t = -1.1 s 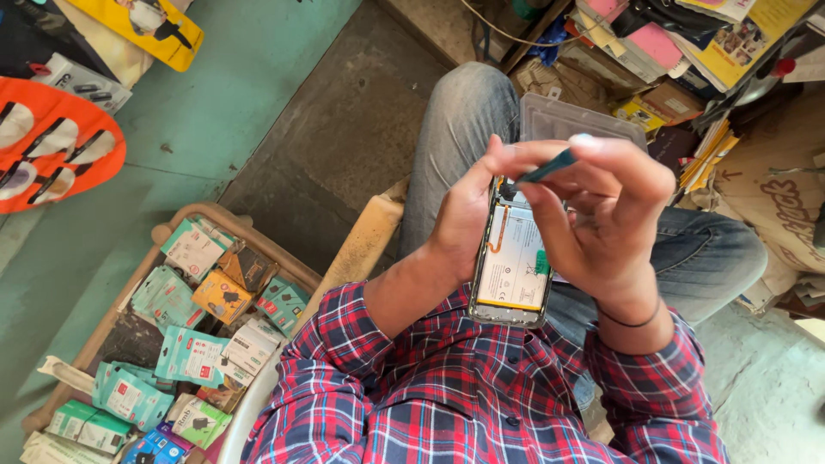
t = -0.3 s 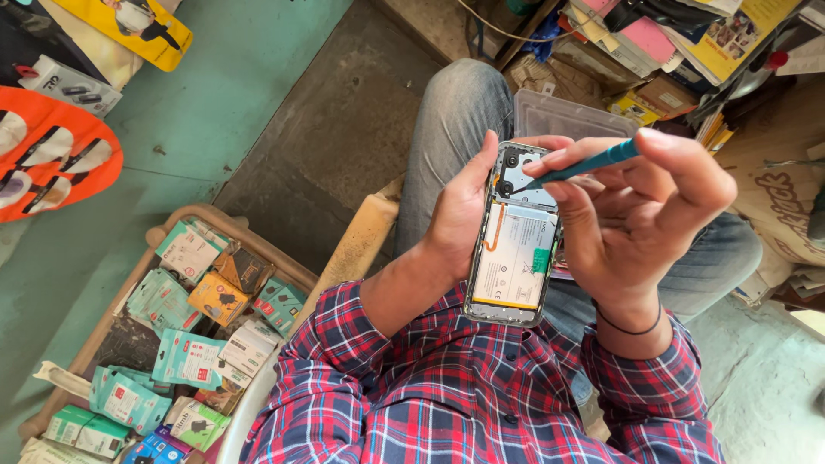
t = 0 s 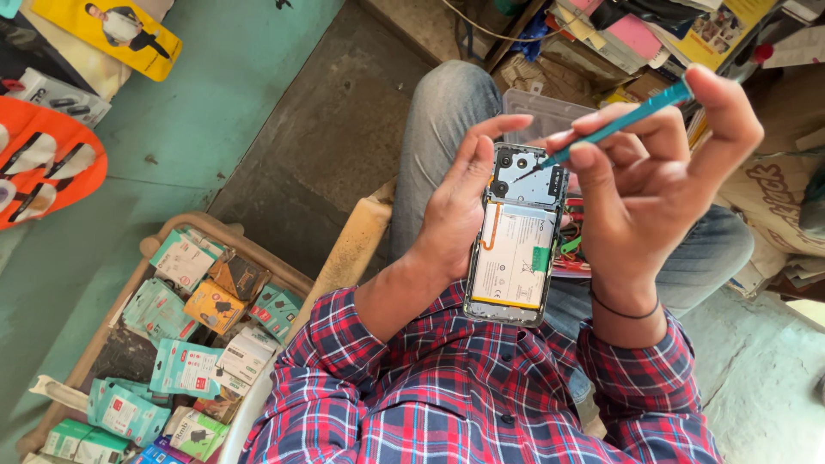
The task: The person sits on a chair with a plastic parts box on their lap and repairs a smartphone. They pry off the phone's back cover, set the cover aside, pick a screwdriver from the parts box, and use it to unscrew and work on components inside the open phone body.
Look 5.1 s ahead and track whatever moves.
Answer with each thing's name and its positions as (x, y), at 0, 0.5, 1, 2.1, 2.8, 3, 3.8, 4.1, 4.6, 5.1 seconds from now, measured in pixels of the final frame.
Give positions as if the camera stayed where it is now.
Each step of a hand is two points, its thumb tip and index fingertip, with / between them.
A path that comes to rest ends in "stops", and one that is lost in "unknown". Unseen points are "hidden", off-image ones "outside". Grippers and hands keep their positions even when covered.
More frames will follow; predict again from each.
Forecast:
teal precision screwdriver: (605, 130) (609, 109) (594, 185) (569, 177) (562, 173) (561, 175) (563, 177) (564, 172) (572, 177) (545, 174)
left hand: (474, 141)/(526, 132) (499, 150)/(519, 168) (507, 154)/(515, 166) (506, 154)/(516, 164) (504, 156)/(515, 163) (509, 156)/(520, 163) (509, 155)/(520, 162) (509, 155)/(518, 167) (504, 152)/(514, 161) (506, 154)/(518, 159)
right hand: (575, 149)/(693, 95) (578, 118)/(691, 66) (566, 194)/(665, 179) (549, 191)/(622, 167) (537, 194)/(607, 163) (524, 191)/(614, 158) (529, 198)/(616, 158) (537, 184)/(620, 150) (532, 198)/(572, 138) (524, 190)/(555, 139)

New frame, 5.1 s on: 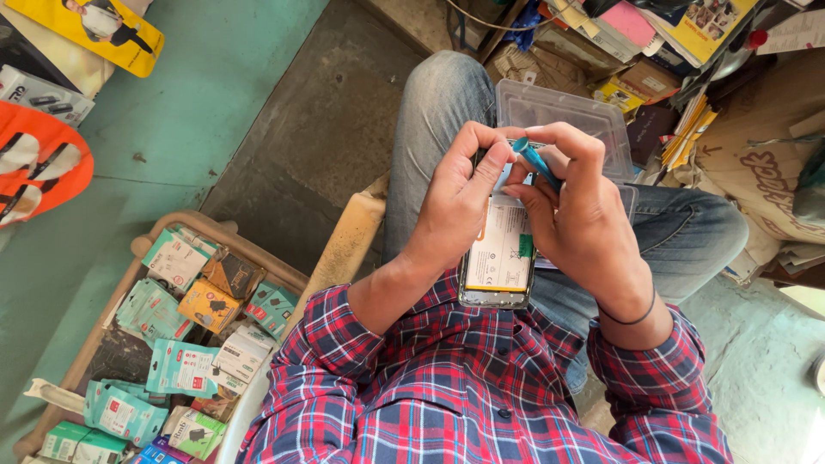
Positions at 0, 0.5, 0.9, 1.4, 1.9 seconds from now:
teal precision screwdriver: (539, 165) (562, 161) (570, 153) (571, 185) (674, 167)
right hand: (519, 182)/(549, 129) (528, 178)/(578, 129) (527, 162)/(587, 128) (541, 166)/(578, 127) (630, 149)/(649, 144)

